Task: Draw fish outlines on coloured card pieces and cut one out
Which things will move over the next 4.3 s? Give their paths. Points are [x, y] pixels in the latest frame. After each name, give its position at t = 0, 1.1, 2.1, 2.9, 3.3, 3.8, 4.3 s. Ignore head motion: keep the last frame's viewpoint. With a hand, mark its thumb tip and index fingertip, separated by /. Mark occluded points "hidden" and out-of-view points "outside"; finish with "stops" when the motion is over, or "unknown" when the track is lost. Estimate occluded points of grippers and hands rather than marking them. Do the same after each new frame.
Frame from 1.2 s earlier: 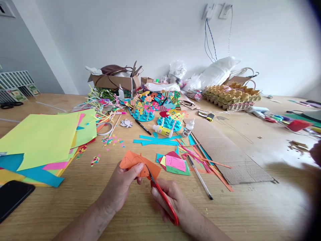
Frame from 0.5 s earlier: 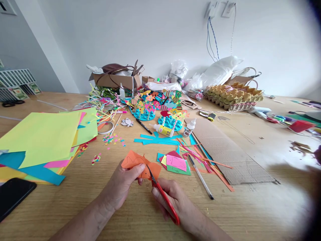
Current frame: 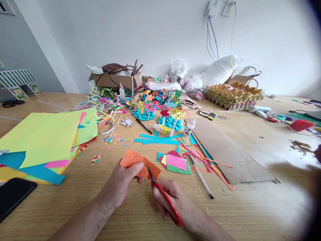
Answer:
orange card with fish outline: [140, 163] [142, 166] [143, 167] [142, 168] [142, 168] stops
left hand: [146, 163]/[142, 167] [148, 164]/[145, 170] [149, 166]/[144, 173] [150, 166]/[146, 173] stops

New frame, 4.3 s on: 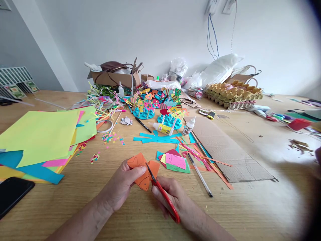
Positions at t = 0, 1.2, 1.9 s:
orange card with fish outline: [142, 169] [141, 173] [139, 176]
left hand: [149, 166]/[148, 171] [149, 169]/[150, 171] [148, 173]/[152, 177]
right hand: [150, 185]/[160, 201] [146, 193]/[163, 200] [145, 192]/[162, 201]

